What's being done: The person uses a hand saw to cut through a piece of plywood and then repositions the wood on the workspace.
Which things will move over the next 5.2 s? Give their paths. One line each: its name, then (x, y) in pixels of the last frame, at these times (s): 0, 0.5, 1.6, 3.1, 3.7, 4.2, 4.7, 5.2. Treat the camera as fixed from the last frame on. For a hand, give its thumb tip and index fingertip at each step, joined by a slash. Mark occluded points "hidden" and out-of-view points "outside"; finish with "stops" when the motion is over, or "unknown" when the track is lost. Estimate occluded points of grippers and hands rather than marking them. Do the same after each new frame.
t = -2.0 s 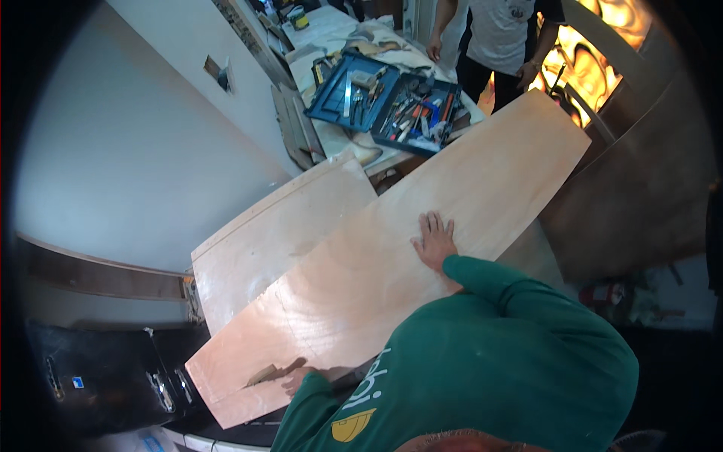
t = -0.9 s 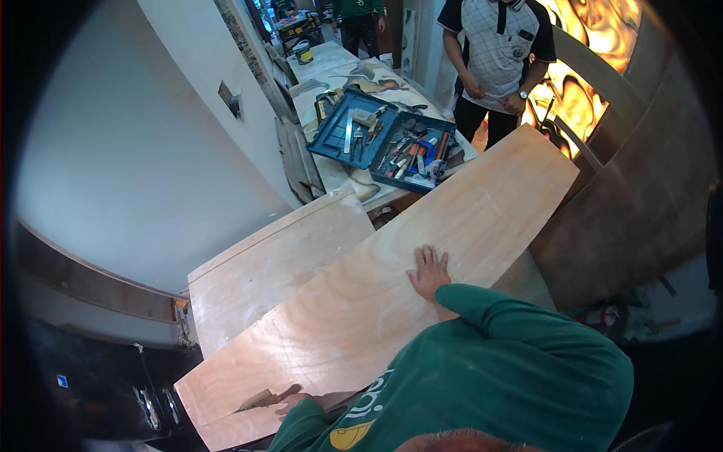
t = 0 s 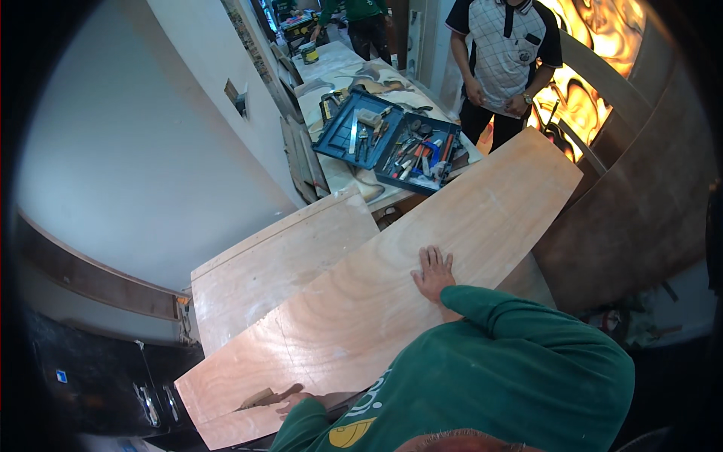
long plywood board: (384, 285) (384, 285) (384, 285) (384, 285) (346, 322) (336, 336) (351, 336) (362, 317)
left hand: (277, 401)/(274, 412) (277, 402)/(274, 413) (289, 393)/(284, 407) (288, 391)/(281, 405) (285, 411)/(301, 421) (276, 420)/(291, 426) (265, 419)/(279, 424) (264, 419)/(269, 431)
right hand: (414, 274)/(425, 250) (414, 275)/(425, 250) (424, 262)/(432, 239) (428, 255)/(434, 231) (515, 258)/(506, 261) (501, 271)/(493, 271) (486, 289)/(476, 289) (471, 296)/(458, 298)

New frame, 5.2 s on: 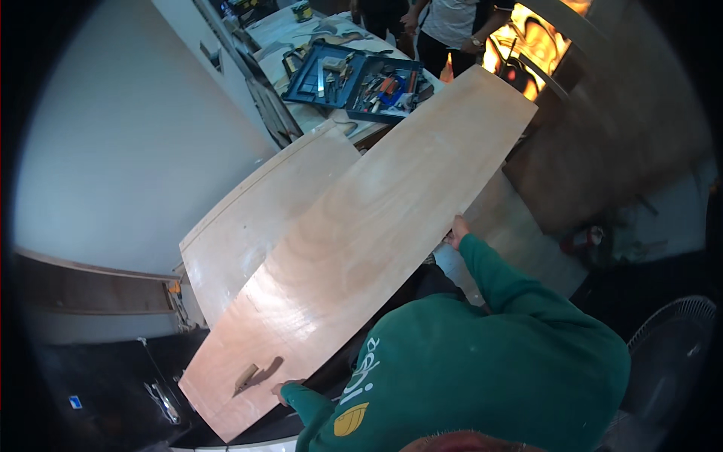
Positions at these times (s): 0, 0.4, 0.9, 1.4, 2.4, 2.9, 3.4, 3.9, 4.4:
long plywood board: (356, 243) (368, 221) (365, 220) (351, 232) (350, 229) (351, 228) (344, 245) stops
left hand: (278, 381)/(286, 393) (275, 375)/(270, 391) (271, 373)/(267, 388) (271, 378)/(269, 393) (274, 372)/(269, 377) stops
right hand: (456, 211)/(444, 216) (443, 215)/(434, 220) (439, 212)/(429, 220) (438, 209)/(430, 220) (411, 243)/(416, 239) (413, 244)/(417, 241) (414, 244)/(418, 242) (415, 243)/(420, 242) (416, 233)/(421, 231)

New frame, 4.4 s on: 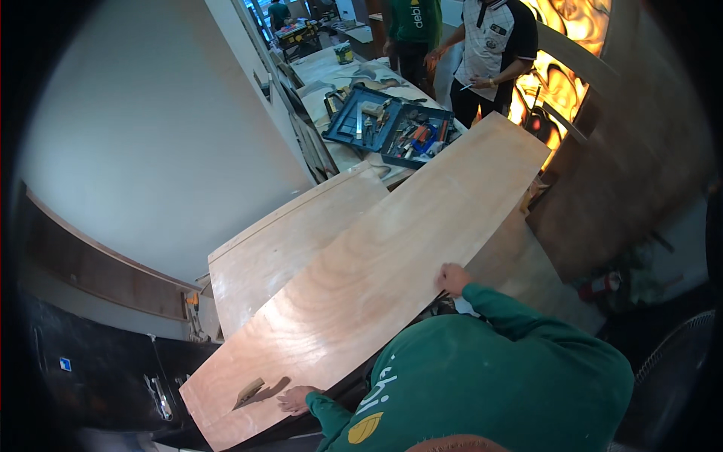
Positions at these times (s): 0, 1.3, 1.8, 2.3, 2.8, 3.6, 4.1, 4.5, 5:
right hand: (438, 275)/(442, 274) (423, 252)/(442, 235) stops

